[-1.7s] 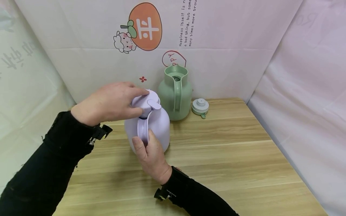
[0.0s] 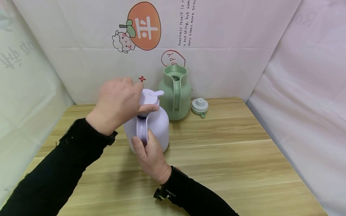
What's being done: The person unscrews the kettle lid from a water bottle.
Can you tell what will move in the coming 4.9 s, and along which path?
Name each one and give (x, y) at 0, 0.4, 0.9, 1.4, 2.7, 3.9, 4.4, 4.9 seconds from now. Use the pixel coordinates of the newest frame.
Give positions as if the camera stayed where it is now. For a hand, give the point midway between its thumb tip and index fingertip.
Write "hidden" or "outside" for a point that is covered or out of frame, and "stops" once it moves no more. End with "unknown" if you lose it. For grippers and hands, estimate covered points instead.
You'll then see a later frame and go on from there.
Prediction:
left hand: (147, 104) (153, 101) (149, 102) (150, 103) (151, 99) (153, 100) stops

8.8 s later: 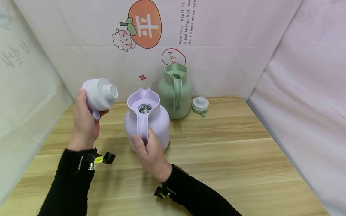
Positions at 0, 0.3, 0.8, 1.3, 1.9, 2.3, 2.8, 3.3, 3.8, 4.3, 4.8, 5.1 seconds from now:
purple thermos kettle: (147, 122) (146, 122) (146, 121) (143, 118) (140, 113) (139, 110) (137, 106) (136, 102) (136, 99) (136, 97) (137, 95) (137, 94)
purple and white kettle lid: (99, 94) (103, 109) (109, 117) (105, 119) (102, 120) (102, 121) (103, 121) (103, 121) (105, 122) (107, 121) (109, 119) (109, 119)
left hand: (97, 87) (101, 104) (108, 113) (105, 116) (100, 119) (100, 120) (100, 120) (101, 121) (102, 121) (104, 119) (106, 117) (107, 116)
right hand: (138, 133) (138, 133) (140, 132) (140, 129) (137, 121) (136, 115) (134, 109) (133, 105) (132, 101) (133, 98) (133, 95) (134, 95)

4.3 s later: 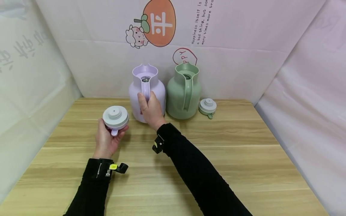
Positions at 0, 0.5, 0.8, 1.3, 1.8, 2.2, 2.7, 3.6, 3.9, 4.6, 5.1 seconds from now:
purple and white kettle lid: (116, 118) (118, 116) (118, 115) (121, 115) (119, 114) (117, 111) (116, 108) (119, 109) stops
left hand: (113, 116) (116, 114) (116, 113) (127, 120) (124, 120) (122, 118) (122, 116) (123, 116) (123, 117) stops

